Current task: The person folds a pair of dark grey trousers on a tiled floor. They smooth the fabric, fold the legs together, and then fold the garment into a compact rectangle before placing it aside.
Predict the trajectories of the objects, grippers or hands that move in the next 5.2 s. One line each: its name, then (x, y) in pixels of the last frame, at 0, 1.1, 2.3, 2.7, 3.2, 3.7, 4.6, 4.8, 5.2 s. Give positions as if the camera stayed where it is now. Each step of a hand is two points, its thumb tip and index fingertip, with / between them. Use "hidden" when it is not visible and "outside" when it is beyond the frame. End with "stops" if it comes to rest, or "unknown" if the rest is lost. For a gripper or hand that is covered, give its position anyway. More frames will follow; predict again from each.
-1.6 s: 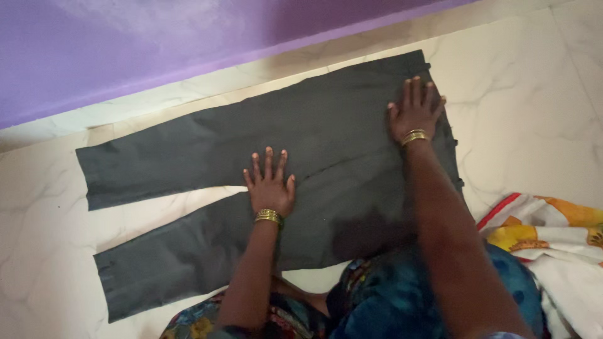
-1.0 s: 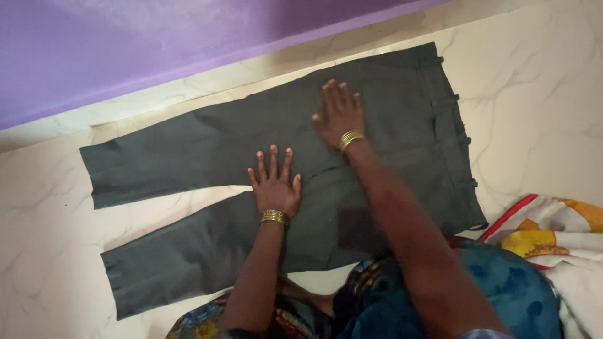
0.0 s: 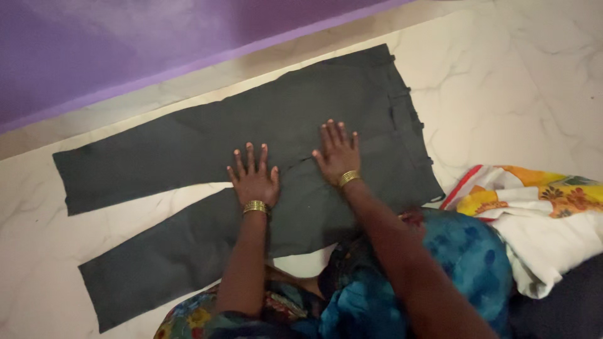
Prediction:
left hand: (276, 167)/(263, 144) (167, 221)/(143, 240) (266, 172)/(249, 153) (266, 171)/(249, 151) (268, 170)/(249, 151) (266, 171)/(248, 152) (178, 168)/(145, 164) (165, 153)/(128, 157) (264, 143)/(242, 115)
right hand: (317, 150)/(326, 124) (376, 131)/(394, 109) (357, 133)/(380, 109) (333, 146)/(348, 120) (350, 144)/(371, 118) (341, 165)/(366, 149) (340, 145)/(359, 121) (342, 146)/(361, 121) (345, 147)/(363, 122)

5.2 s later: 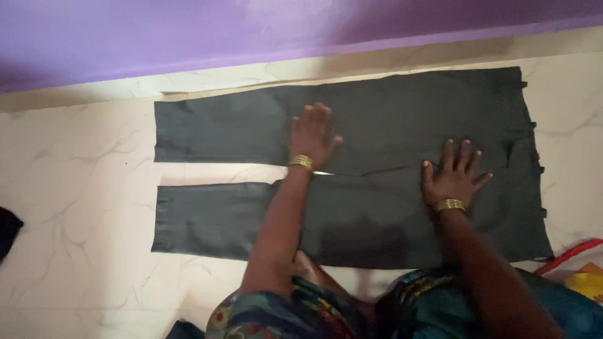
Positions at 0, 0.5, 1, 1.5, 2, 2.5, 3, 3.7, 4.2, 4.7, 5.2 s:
left hand: (340, 138)/(325, 105) (207, 125)/(184, 108) (314, 239)/(323, 207) (199, 201)/(178, 182) (365, 176)/(362, 147) (370, 174)/(368, 147) stops
right hand: (426, 162)/(452, 139) (423, 164)/(447, 142) (431, 159)/(457, 138) (422, 163)/(452, 143) (421, 157)/(448, 136) (481, 133)/(503, 110) (401, 112)/(418, 84) (406, 127)/(429, 103) (456, 156)/(488, 139) (392, 179)/(420, 156) (489, 186)/(529, 196)

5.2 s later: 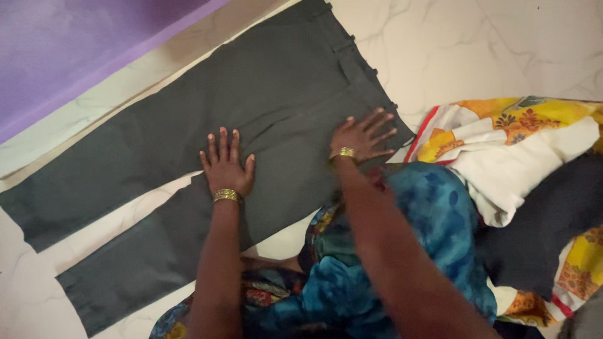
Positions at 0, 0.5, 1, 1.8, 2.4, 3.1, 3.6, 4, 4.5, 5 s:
left hand: (251, 157)/(234, 132) (226, 170)/(205, 149) (182, 195)/(149, 204) (101, 239)/(81, 269) (138, 174)/(107, 166) (213, 158)/(188, 142) (257, 159)/(246, 137) (258, 160)/(246, 138) (255, 164)/(237, 141) (126, 184)/(93, 180)
right hand: (352, 117)/(383, 109) (298, 132)/(312, 106) (291, 134)/(306, 108) (294, 136)/(310, 110) (297, 136)/(312, 108) (300, 133)/(316, 106) (274, 126)/(281, 95) (319, 82)/(331, 51) (276, 118)/(289, 83) (279, 119)/(291, 85)

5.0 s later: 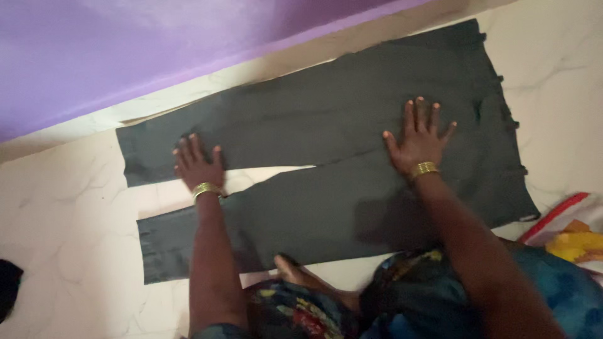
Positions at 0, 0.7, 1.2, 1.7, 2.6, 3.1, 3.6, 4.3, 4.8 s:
dark grey trousers: (339, 160) (339, 160) (339, 160) (339, 160) (339, 160) (339, 160) (339, 160) (349, 214) (343, 177)
left hand: (216, 149)/(192, 136) (336, 129)/(322, 94) (163, 155)/(132, 149) (270, 240)/(261, 207) (175, 267)/(138, 291) (174, 262)/(164, 276) (96, 259)/(102, 247) (10, 280)/(54, 258) (176, 146)/(159, 127)
right hand: (386, 134)/(413, 101) (394, 132)/(421, 101) (392, 134)/(415, 103) (398, 132)/(421, 101) (494, 167)/(528, 158) (503, 194)/(520, 195) (570, 152)/(583, 139) outside (525, 113)/(519, 112)

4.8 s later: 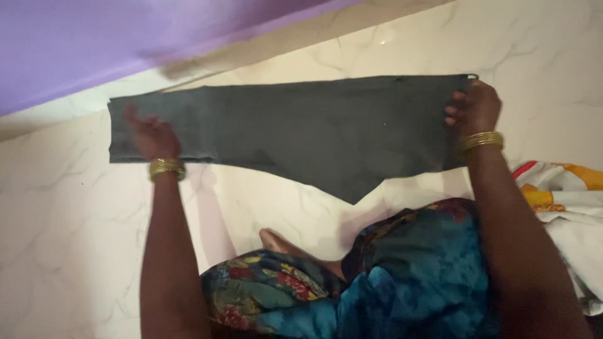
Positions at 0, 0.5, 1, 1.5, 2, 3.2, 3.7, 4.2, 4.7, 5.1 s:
left hand: (163, 127)/(145, 109) (226, 177)/(216, 152) (286, 163)/(271, 136) (319, 163)/(303, 135) (339, 176)/(322, 147) (254, 168)/(233, 146) (282, 173)/(262, 146) stops
right hand: (474, 84)/(470, 85) (358, 163)/(373, 128) (326, 159)/(331, 128) (391, 109)/(411, 82) (381, 101)/(405, 74) (355, 125)/(374, 95) (441, 82)/(467, 58) (320, 168)/(330, 134) (414, 124)/(449, 111) (361, 118)/(388, 89)

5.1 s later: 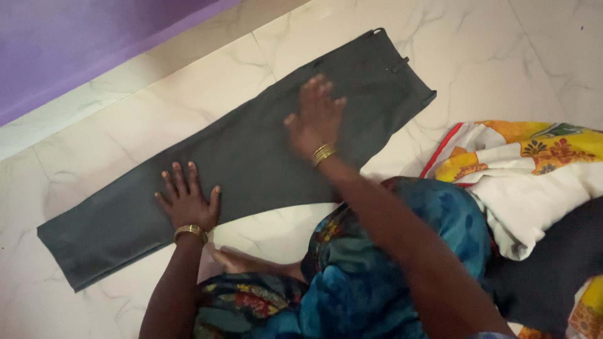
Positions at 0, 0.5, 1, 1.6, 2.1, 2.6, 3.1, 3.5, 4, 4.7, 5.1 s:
dark grey trousers: (250, 155) (250, 155) (250, 155) (250, 155) (247, 167) (174, 135) (235, 181) (247, 171) stops
left hand: (217, 188)/(190, 164) (217, 189)/(190, 165) (322, 159)/(305, 128) (140, 187)/(105, 175) (89, 231)/(76, 220) outside (115, 292)/(93, 283) (229, 228)/(195, 191) (234, 225)/(199, 186) (142, 224)/(99, 214) (114, 226)/(69, 229)
right hand: (290, 118)/(311, 84) (326, 93)/(352, 64) (326, 99)/(354, 71) (329, 100)/(355, 72) (355, 68)/(353, 66) (415, 23)/(419, 16) (394, 135)/(396, 125) (266, 161)/(265, 122) (329, 99)/(347, 68) (306, 122)/(323, 91) (297, 123)/(313, 92)

